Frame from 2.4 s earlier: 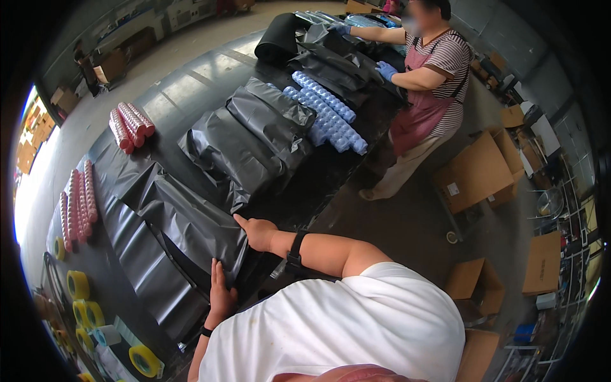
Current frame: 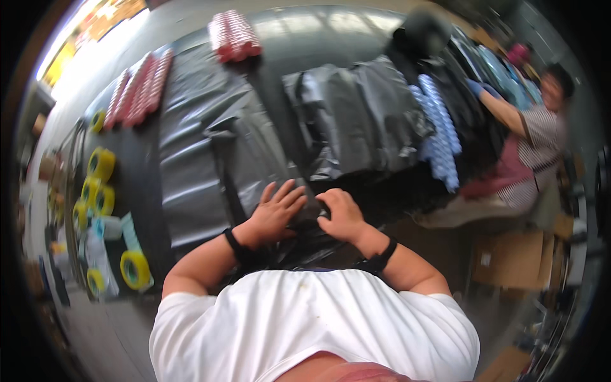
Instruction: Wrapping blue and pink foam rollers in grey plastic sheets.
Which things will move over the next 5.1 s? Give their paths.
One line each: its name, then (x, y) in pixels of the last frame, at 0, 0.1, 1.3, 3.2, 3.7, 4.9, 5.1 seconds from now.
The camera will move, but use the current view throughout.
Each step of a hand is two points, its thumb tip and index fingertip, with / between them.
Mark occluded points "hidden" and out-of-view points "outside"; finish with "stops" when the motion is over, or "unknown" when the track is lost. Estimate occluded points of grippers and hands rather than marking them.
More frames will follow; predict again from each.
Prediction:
grey plastic-wrapped package: (260, 164) (245, 167) (227, 161) (265, 179) (265, 193) (270, 186) (270, 185)
left hand: (293, 233)/(304, 199) (294, 222)/(294, 185) (191, 92)/(194, 99) (292, 243)/(286, 210) (276, 263)/(285, 244) (279, 262)/(282, 238) (280, 261)/(282, 239)
right hand: (323, 218)/(321, 199) (312, 203)/(307, 180) (219, 138)/(221, 126) (318, 210)/(322, 185) (319, 215)/(307, 201) (290, 264)/(289, 260) (291, 263)/(290, 262)

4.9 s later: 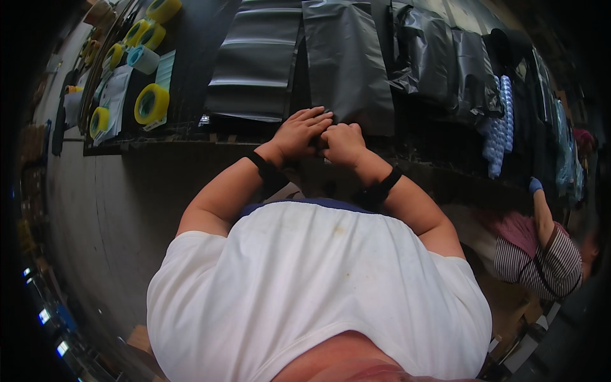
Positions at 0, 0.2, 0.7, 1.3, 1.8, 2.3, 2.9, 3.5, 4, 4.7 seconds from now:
grey plastic-wrapped package: (346, 69) (347, 68) (351, 70) (358, 65) (356, 53) (358, 53) (368, 34) (419, 27) (446, 43) (450, 53)
blue foam roller: (495, 129) (495, 129) (495, 129) (495, 129) (495, 129) (495, 129) (495, 129) (492, 110) (502, 123) (437, 85)
left hand: (315, 147)/(332, 123) (316, 146)/(331, 125) (312, 143)/(331, 124) (307, 143)/(326, 130) (311, 123)/(313, 120) (315, 115)/(316, 97) (366, 108)/(342, 73) (396, 71)/(383, 38) (395, 74)/(387, 43) (367, 26)/(367, 7)
right hand: (325, 154)/(326, 150) (327, 153)/(327, 152) (409, 235)/(410, 232) (381, 133)/(365, 127) (374, 112)/(381, 122) (378, 101)/(379, 106) (380, 111)/(381, 104) (478, 130)/(487, 125) (500, 149)/(497, 144) (420, 156)/(427, 146)

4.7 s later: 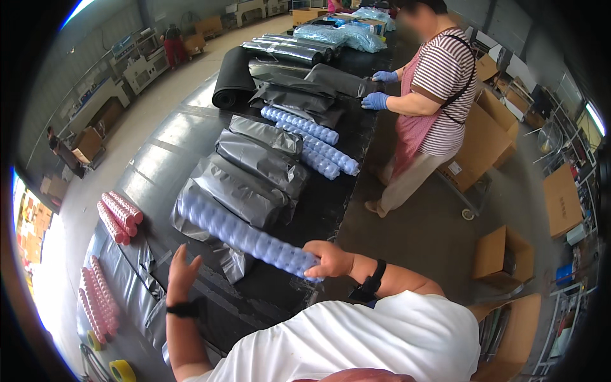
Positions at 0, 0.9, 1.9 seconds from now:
blue foam roller: (248, 237) (254, 286) (253, 287)
grey plastic sheet: (138, 291) (159, 317) (168, 323)
left hand: (189, 269)/(172, 256) (188, 352)/(166, 348) (182, 354)/(155, 352)
right hand: (310, 280)/(304, 265) (296, 296)/(282, 278) (297, 295)/(282, 276)

